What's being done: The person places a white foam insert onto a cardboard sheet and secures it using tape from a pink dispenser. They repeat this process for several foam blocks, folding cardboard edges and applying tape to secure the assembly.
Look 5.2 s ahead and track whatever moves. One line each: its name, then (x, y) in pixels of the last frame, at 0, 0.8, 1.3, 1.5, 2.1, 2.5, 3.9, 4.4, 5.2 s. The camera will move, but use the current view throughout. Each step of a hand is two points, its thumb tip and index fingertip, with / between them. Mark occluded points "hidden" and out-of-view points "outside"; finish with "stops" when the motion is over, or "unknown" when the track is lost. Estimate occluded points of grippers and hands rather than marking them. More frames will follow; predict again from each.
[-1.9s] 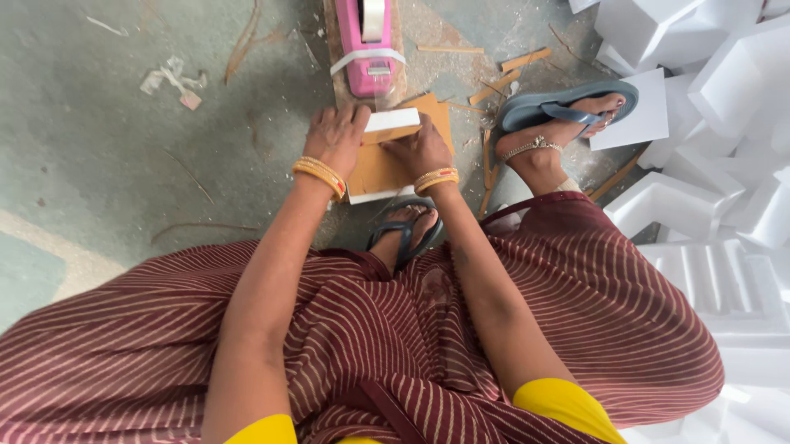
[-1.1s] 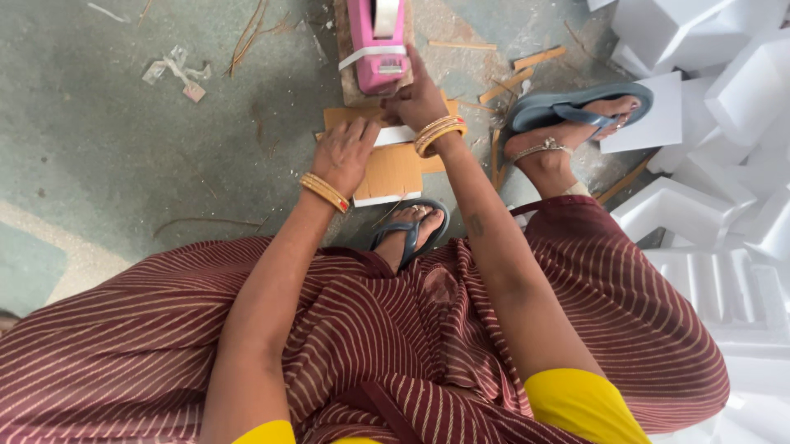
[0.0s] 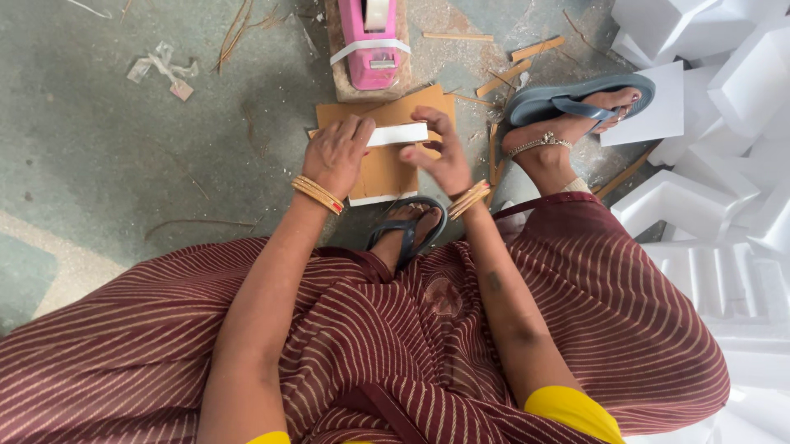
white L-shaped foam piece with brown cardboard lining: (385, 150) (370, 129) (367, 136) (378, 138) (379, 139) (374, 136) (372, 129) (377, 131) (371, 149)
left hand: (367, 147)/(368, 125) (337, 138)/(306, 117) (368, 184)/(355, 176) (368, 143)/(364, 104) (362, 136)/(361, 92) (363, 133)/(348, 85) (359, 125)/(349, 99) (358, 132)/(354, 105) (354, 146)/(350, 129)
right hand: (406, 149)/(421, 114) (405, 156)/(416, 138) (396, 135)/(381, 96) (394, 127)/(377, 94) (391, 132)/(403, 90) (391, 133)/(405, 75) (388, 155)/(389, 155) (382, 133)/(399, 132) (398, 106)/(406, 64)

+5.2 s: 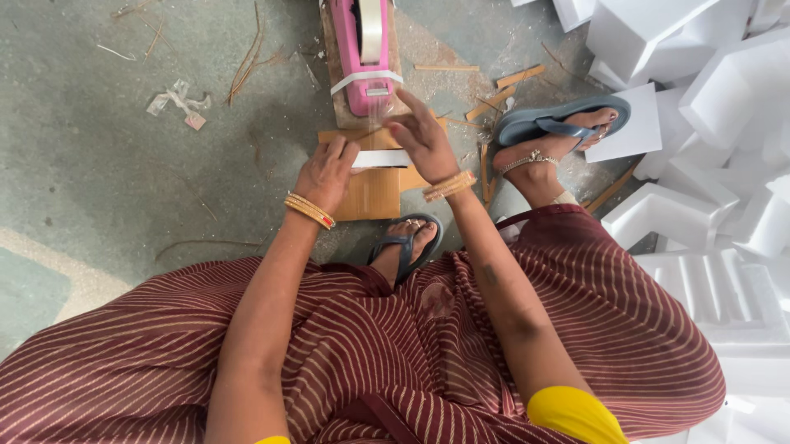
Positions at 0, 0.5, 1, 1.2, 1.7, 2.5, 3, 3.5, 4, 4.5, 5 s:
white L-shaped foam piece with brown cardboard lining: (372, 173) (373, 178) (377, 183) (373, 175) (368, 159) (381, 151) (379, 142) (383, 140) (381, 151) (382, 167) (379, 182)
left hand: (356, 170)/(352, 154) (350, 173)/(355, 155) (354, 180)/(356, 160) (350, 178)/(346, 156) (366, 207)/(338, 142) (373, 156)/(360, 126) (373, 143)/(357, 105) (369, 144)/(361, 111) (364, 160)/(360, 130) (367, 177)/(362, 151) (381, 196)/(381, 173)
right hand: (396, 133)/(402, 95) (378, 142)/(397, 91) (384, 151)/(389, 142) (397, 144)/(400, 138) (398, 173)/(405, 149) (377, 74)/(383, 81) (388, 157)/(388, 157) (387, 151)/(408, 163) (410, 125)/(416, 97) (386, 136)/(402, 87) (390, 133)/(403, 91)

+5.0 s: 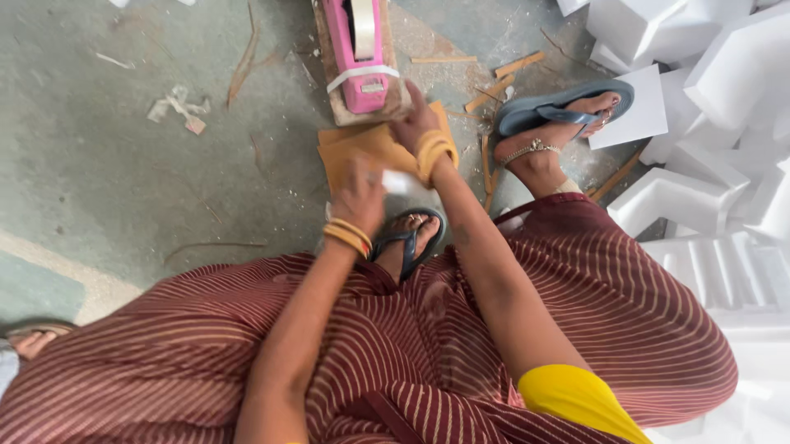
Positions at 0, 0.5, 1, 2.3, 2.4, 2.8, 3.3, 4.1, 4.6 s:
white L-shaped foam piece with brown cardboard lining: (385, 180) (403, 183) (405, 172) stops
left hand: (387, 195)/(388, 171) (381, 188)/(386, 164) (381, 179)/(386, 154) stops
right hand: (397, 129)/(410, 86) (450, 151)/(444, 108) (461, 137)/(476, 106) (645, 107)/(653, 110) (645, 109)/(651, 111) (645, 130)/(646, 108) (622, 141)/(633, 118) (606, 139)/(628, 111) (623, 144)/(629, 119)

